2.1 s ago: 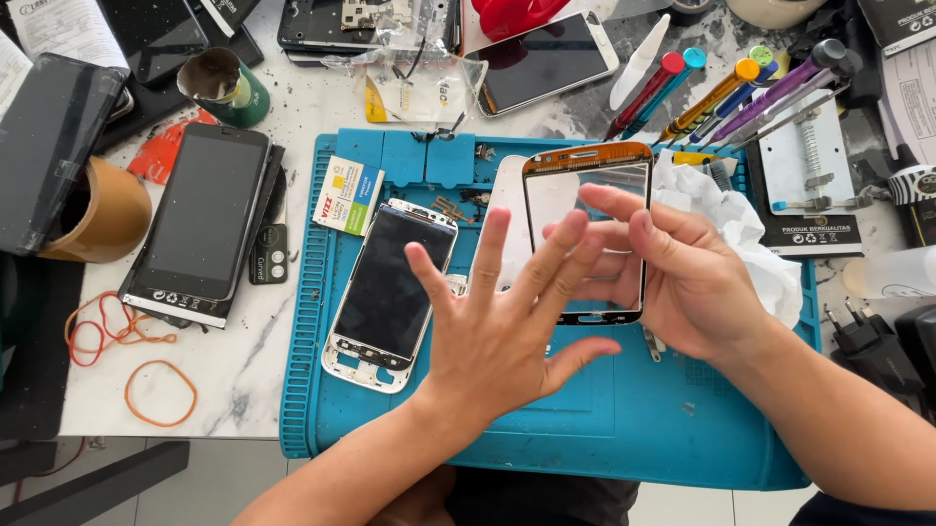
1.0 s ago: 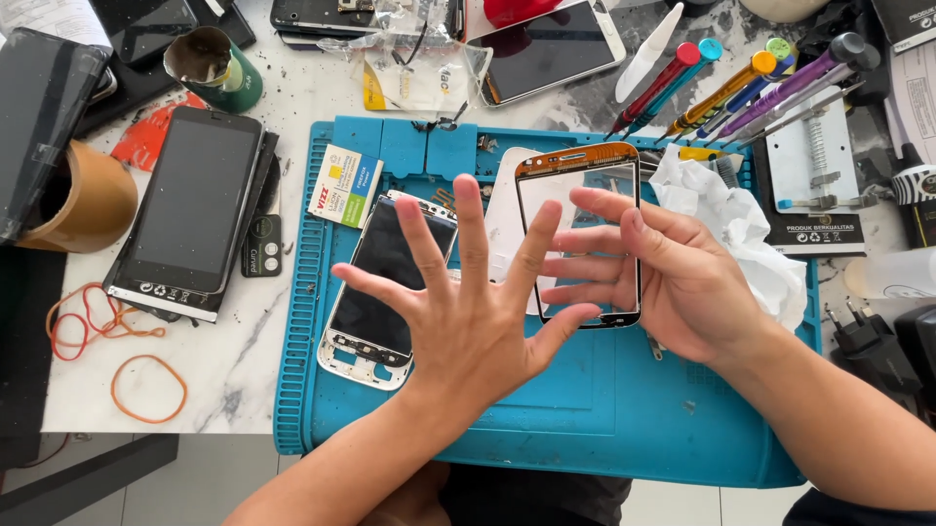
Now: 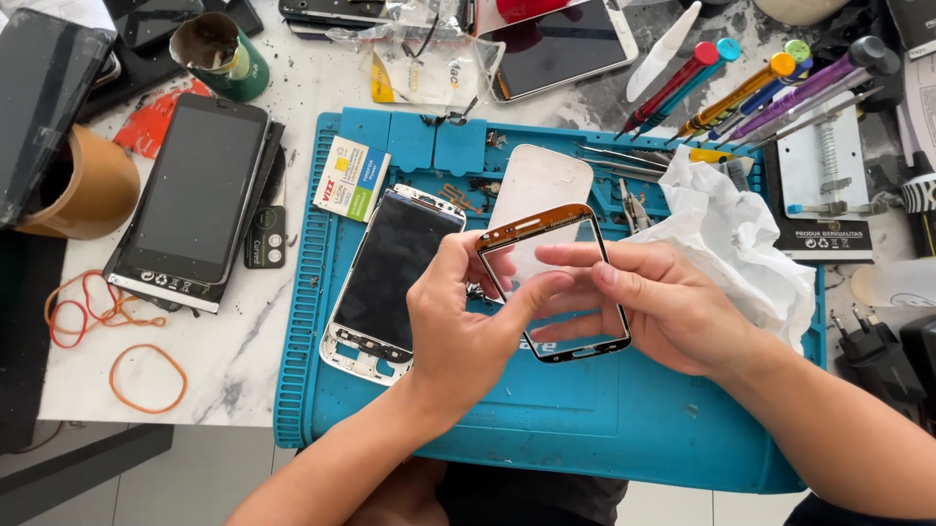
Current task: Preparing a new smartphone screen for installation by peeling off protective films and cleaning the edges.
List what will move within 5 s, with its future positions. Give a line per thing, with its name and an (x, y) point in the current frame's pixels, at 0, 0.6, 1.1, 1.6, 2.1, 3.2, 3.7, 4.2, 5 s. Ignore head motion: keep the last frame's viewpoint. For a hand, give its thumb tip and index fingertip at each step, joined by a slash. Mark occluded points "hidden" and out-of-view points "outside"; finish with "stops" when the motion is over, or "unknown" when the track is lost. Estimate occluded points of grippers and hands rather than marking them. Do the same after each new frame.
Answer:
clear phone screen glass with orange top edge: (556, 283) (568, 301) (578, 305) (575, 307) (583, 308) (575, 297) (586, 277) (555, 296) (624, 230)
left hand: (556, 276)/(507, 252) (550, 288)/(539, 235) (559, 298)/(542, 241) (548, 299)/(542, 234) (551, 312)/(544, 232) (545, 280)/(561, 266) (541, 281)/(541, 274) (563, 295)/(529, 307) (531, 281)/(538, 254)
right hand: (597, 272)/(539, 257) (569, 288)/(560, 287) (574, 284)/(577, 291) (571, 296)/(576, 295) (566, 302)/(584, 299) (586, 287)/(569, 278) (602, 270)/(584, 256) (571, 301)/(558, 289) (647, 221)/(636, 208)

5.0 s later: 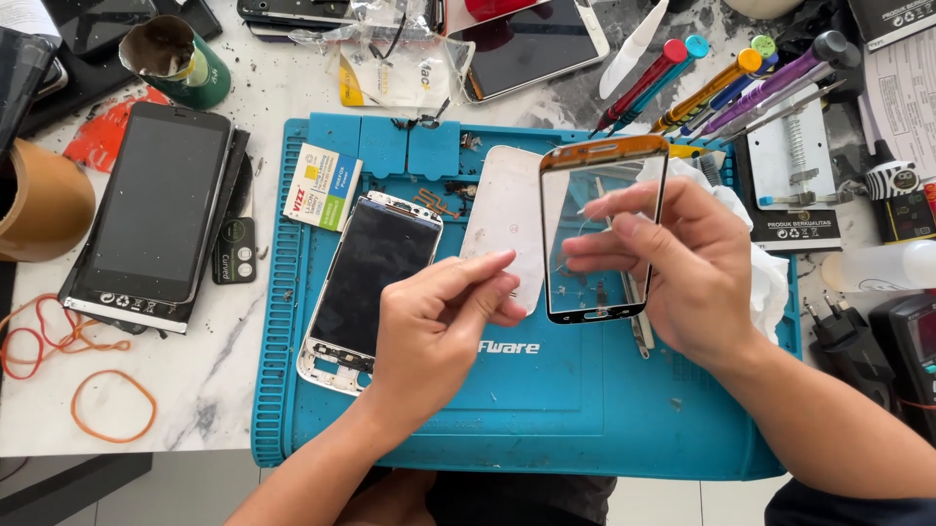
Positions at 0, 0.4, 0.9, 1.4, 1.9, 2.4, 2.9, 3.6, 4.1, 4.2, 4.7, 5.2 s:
clear phone screen glass with orange top edge: (601, 229) (606, 233) (602, 232) (600, 229) (604, 208) (631, 198) (625, 199) (601, 225) (571, 250) (570, 255) (567, 270) (568, 259)
left hand: (510, 286)/(516, 258) (490, 285)/(513, 284) (506, 337)/(460, 367) (524, 347)/(498, 359) (532, 303)/(541, 280) (518, 288)/(516, 264) (535, 289)/(533, 278) (527, 298)/(495, 245) (508, 289)/(509, 267) (506, 285)/(509, 274) (499, 286)/(502, 295) (501, 289)/(525, 273)
right hand: (623, 221)/(612, 207) (632, 218)/(622, 209) (626, 221)/(620, 211) (622, 220)/(617, 207) (627, 218)/(626, 201) (668, 194)/(665, 165) (661, 193)/(659, 176) (602, 248)/(619, 208) (578, 267)/(572, 233) (577, 274)/(547, 220) (568, 292)/(537, 237) (578, 272)/(546, 215)

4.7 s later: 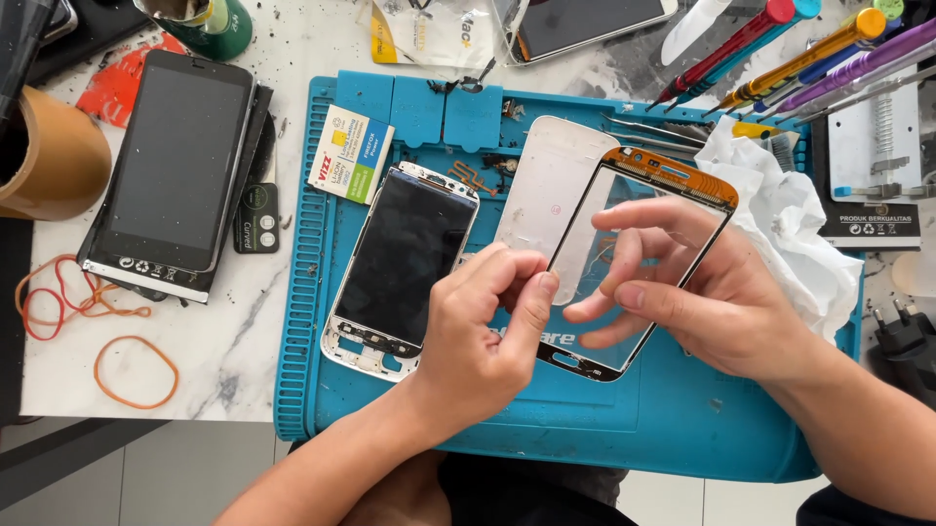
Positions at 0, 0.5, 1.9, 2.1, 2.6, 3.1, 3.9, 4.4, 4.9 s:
clear phone screen glass with orange top edge: (627, 266) (628, 253) (629, 274) (635, 274) (632, 283) (630, 285) (630, 284) (627, 273) (618, 269)
left hand: (550, 279)/(550, 288) (551, 281)/(575, 264) (532, 272)/(559, 287) (561, 299)/(567, 278) (563, 303)/(558, 301) (562, 300)/(559, 300) (571, 302)/(553, 299) (551, 283)/(508, 317) (554, 320)/(542, 313)
right hand: (626, 290)/(594, 226) (641, 269)/(607, 202) (641, 288)/(605, 221) (641, 288)/(605, 222) (625, 298)/(591, 242) (626, 293)/(588, 241) (623, 295)/(588, 239) (632, 291)/(594, 228) (629, 283)/(587, 258)

